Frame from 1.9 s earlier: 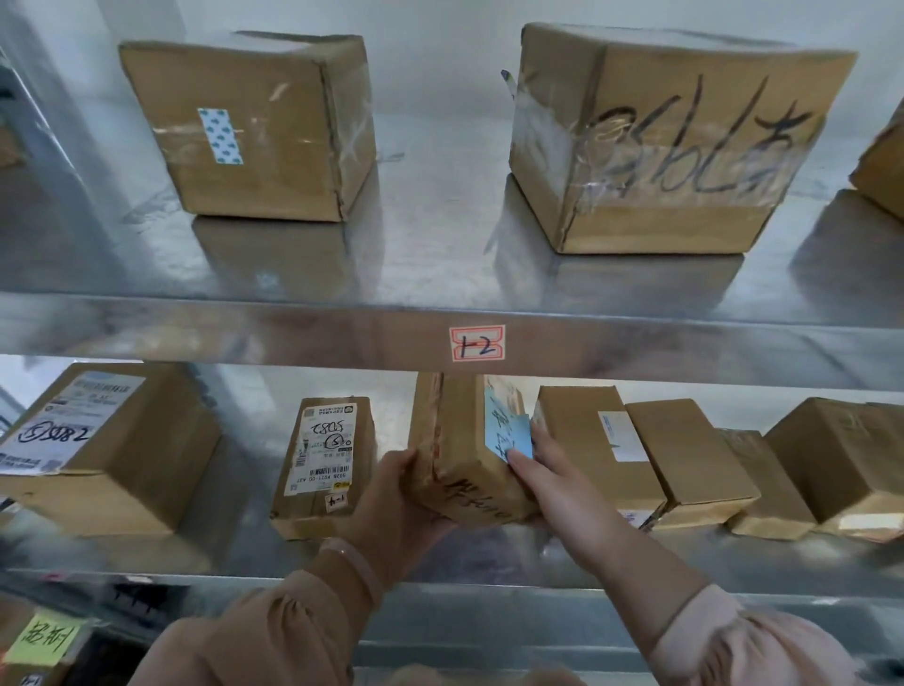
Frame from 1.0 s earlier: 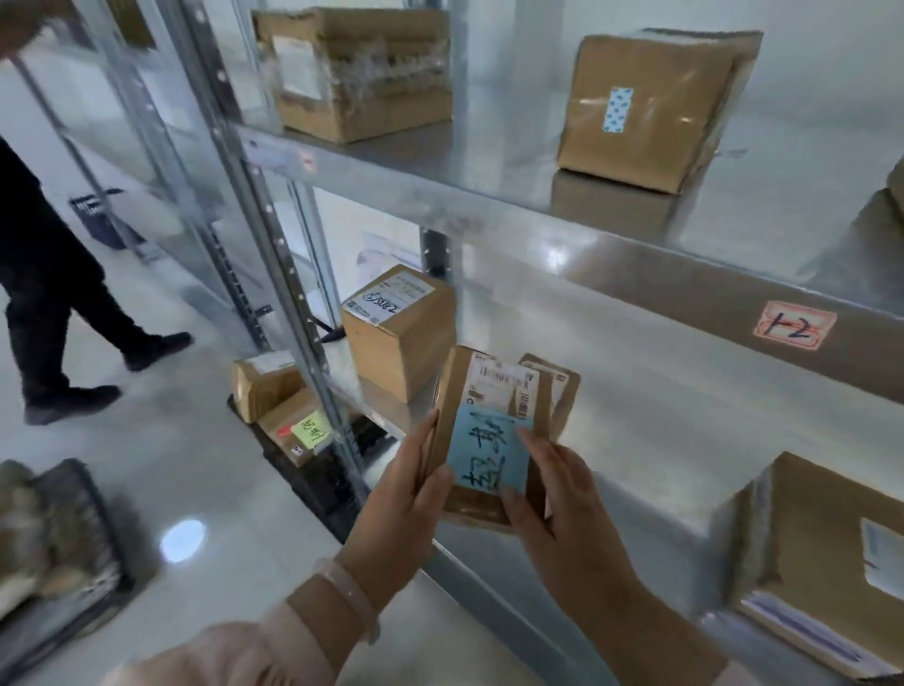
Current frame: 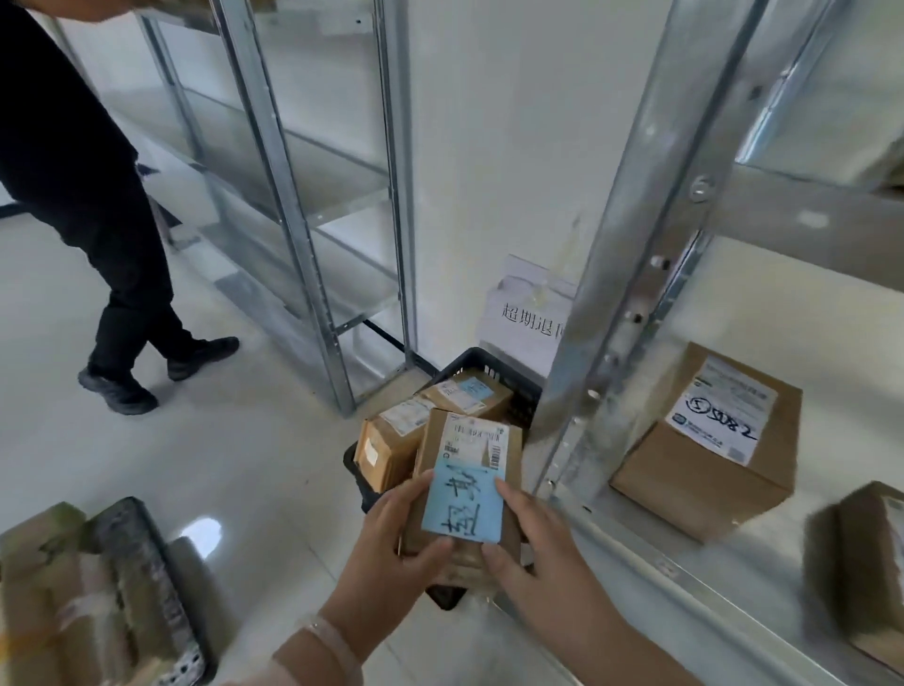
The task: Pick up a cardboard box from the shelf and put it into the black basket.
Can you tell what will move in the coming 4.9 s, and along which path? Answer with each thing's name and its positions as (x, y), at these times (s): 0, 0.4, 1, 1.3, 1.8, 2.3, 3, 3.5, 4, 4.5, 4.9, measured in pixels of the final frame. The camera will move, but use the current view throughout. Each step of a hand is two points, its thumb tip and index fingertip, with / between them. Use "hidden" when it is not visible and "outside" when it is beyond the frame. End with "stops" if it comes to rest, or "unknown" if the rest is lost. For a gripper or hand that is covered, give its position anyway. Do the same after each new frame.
cardboard box with blue note and shipping label: (465, 491) (431, 396) (466, 373) stops
left hand: (449, 541)/(437, 482) (416, 420)/(408, 375) (453, 365)/(460, 343) (461, 370)/(467, 359) (456, 374)/(476, 352) (494, 565)/(543, 517) outside outside outside outside outside
right hand: (482, 541)/(494, 478) (439, 428)/(463, 378) (462, 373)/(493, 351) (474, 383)/(502, 358) (452, 398)/(491, 373) (481, 642)/(569, 616) outside outside outside outside outside

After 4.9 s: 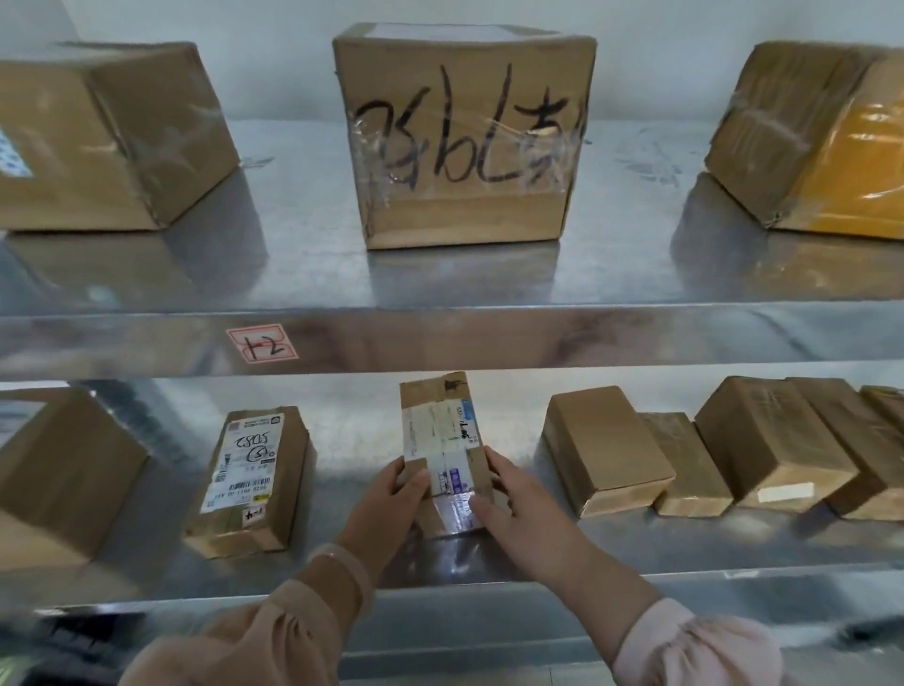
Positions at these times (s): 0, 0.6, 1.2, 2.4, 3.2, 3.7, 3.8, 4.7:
cardboard box with purple-and-white tape: (444, 453) (426, 455) stops
cardboard box with blue note and handwritten number: (606, 450) (597, 443) (578, 441) outside outside outside outside outside
left hand: (428, 473)/(431, 465) (418, 431)/(398, 388) (563, 466)/(533, 409) outside outside outside outside outside
right hand: (460, 489)/(460, 446) (573, 470)/(614, 420) (647, 452)/(593, 447) outside/(140, 619) outside outside outside outside

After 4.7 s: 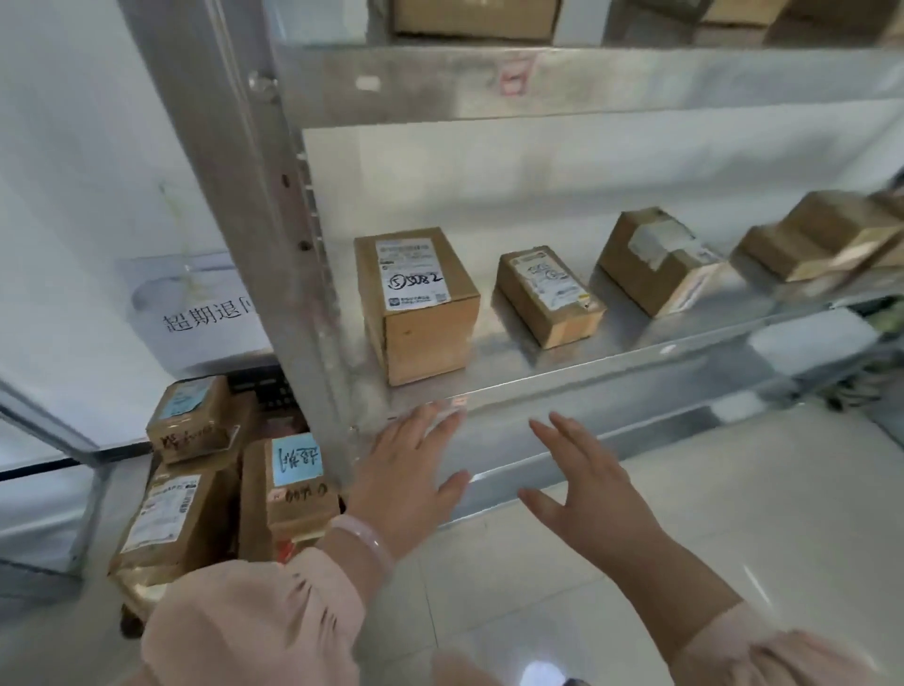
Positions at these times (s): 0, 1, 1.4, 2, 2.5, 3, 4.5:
small flat cardboard box with white label: (784, 252) (784, 252) (784, 252) (787, 248) (770, 248) (735, 259) (749, 259)
narrow cardboard box with pink note: (842, 226) (842, 226) (842, 226) (842, 226) (842, 226) (842, 226) (863, 202)
left hand: (465, 469)/(459, 408) outside (870, 274)/(859, 239) (810, 261)/(785, 248) (781, 245)/(751, 251) (744, 260)/(714, 253) (863, 217)/(839, 190)
right hand: (519, 487)/(533, 418) outside outside (829, 261)/(825, 242) (817, 251)/(799, 238) (824, 238)/(806, 220) (882, 197)/(875, 178)

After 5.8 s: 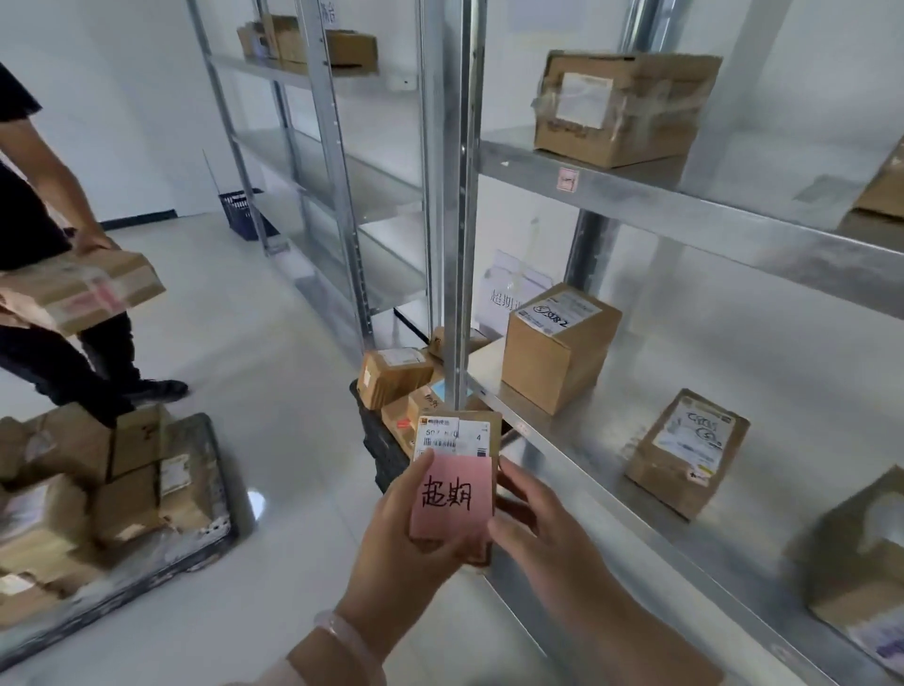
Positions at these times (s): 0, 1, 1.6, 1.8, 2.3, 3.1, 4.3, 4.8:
narrow cardboard box with pink note: (455, 484) (378, 332) (411, 356) (406, 346) (363, 330) hidden hidden hidden
left hand: (477, 542)/(438, 459) (379, 360)/(379, 327) (408, 383)/(420, 360) (410, 377)/(421, 353) (430, 411)/(463, 372) outside unknown
right hand: (491, 525)/(491, 459) (395, 353)/(402, 331) (411, 365)/(425, 345) (415, 370)/(435, 357) (412, 437)/(462, 420) unknown

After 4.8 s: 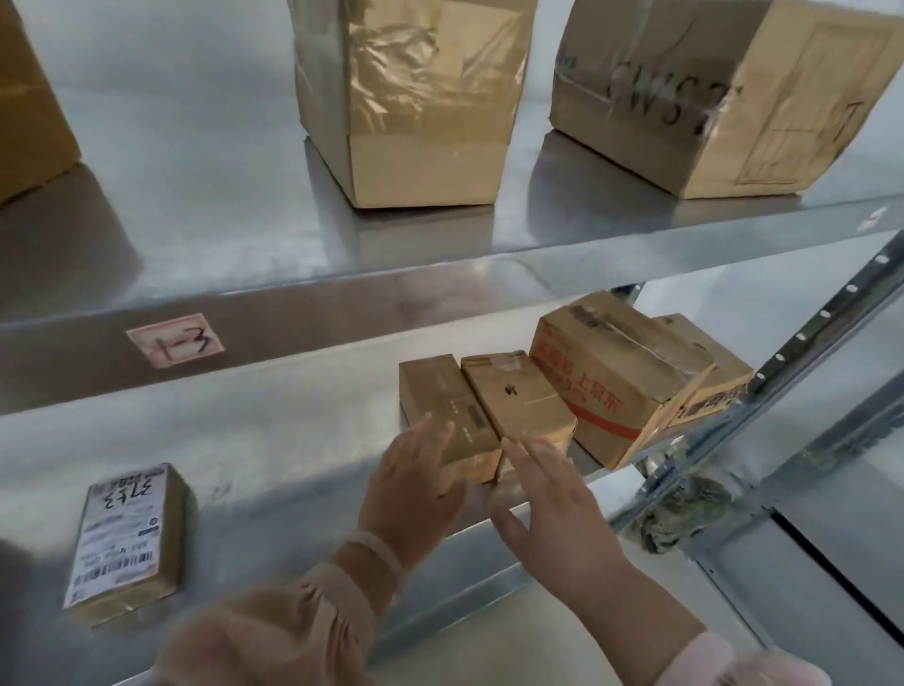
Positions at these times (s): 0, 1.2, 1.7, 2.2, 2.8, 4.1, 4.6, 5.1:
long taped cardboard box with white label: (448, 417) (322, 463) (314, 462) (302, 461) stops
wider cardboard box with pink note and barcode label: (518, 403) (518, 403) (507, 411) (488, 409) (489, 441) hidden hidden hidden
left hand: (465, 471)/(450, 420) (312, 487)/(292, 475) (325, 442)/(293, 401) (488, 421)/(462, 391) (510, 477)/(449, 435) unknown
right hand: (490, 496)/(505, 433) (383, 481)/(363, 439) (491, 417)/(510, 381) (525, 410)/(501, 419) (513, 438)/(498, 414) unknown

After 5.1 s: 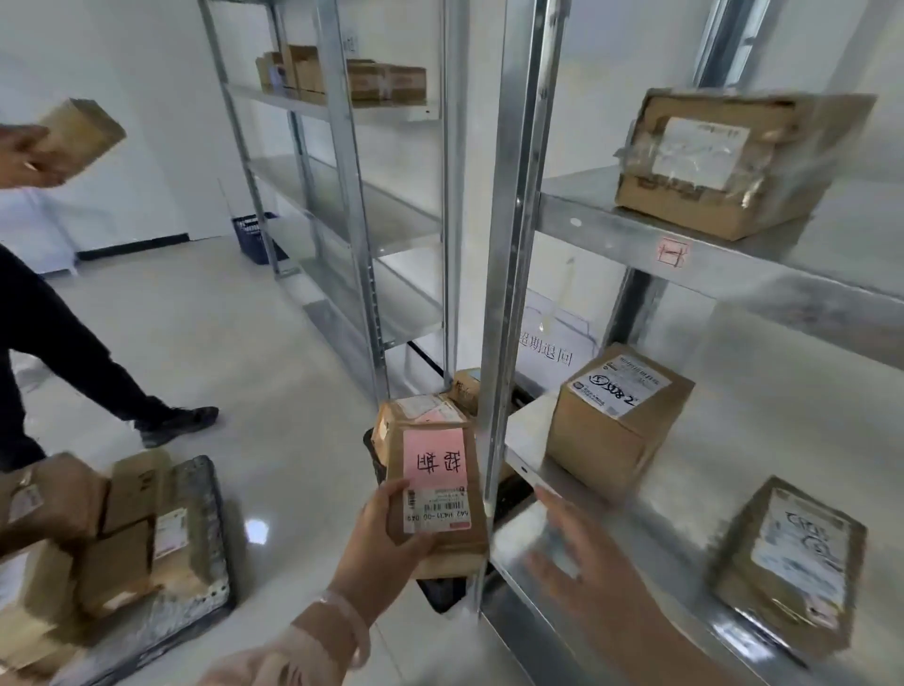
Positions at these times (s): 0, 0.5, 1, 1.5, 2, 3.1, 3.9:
wider cardboard box with pink note and barcode label: (436, 495) (451, 388) (458, 410) (446, 418) hidden hidden hidden
left hand: (429, 539)/(413, 487) (440, 429)/(448, 398) (454, 445)/(466, 410) (530, 541)/(560, 495) unknown
right hand: (525, 553)/(535, 483) (495, 475)/(506, 426) (500, 474)/(527, 445) (578, 598)/(646, 555) unknown

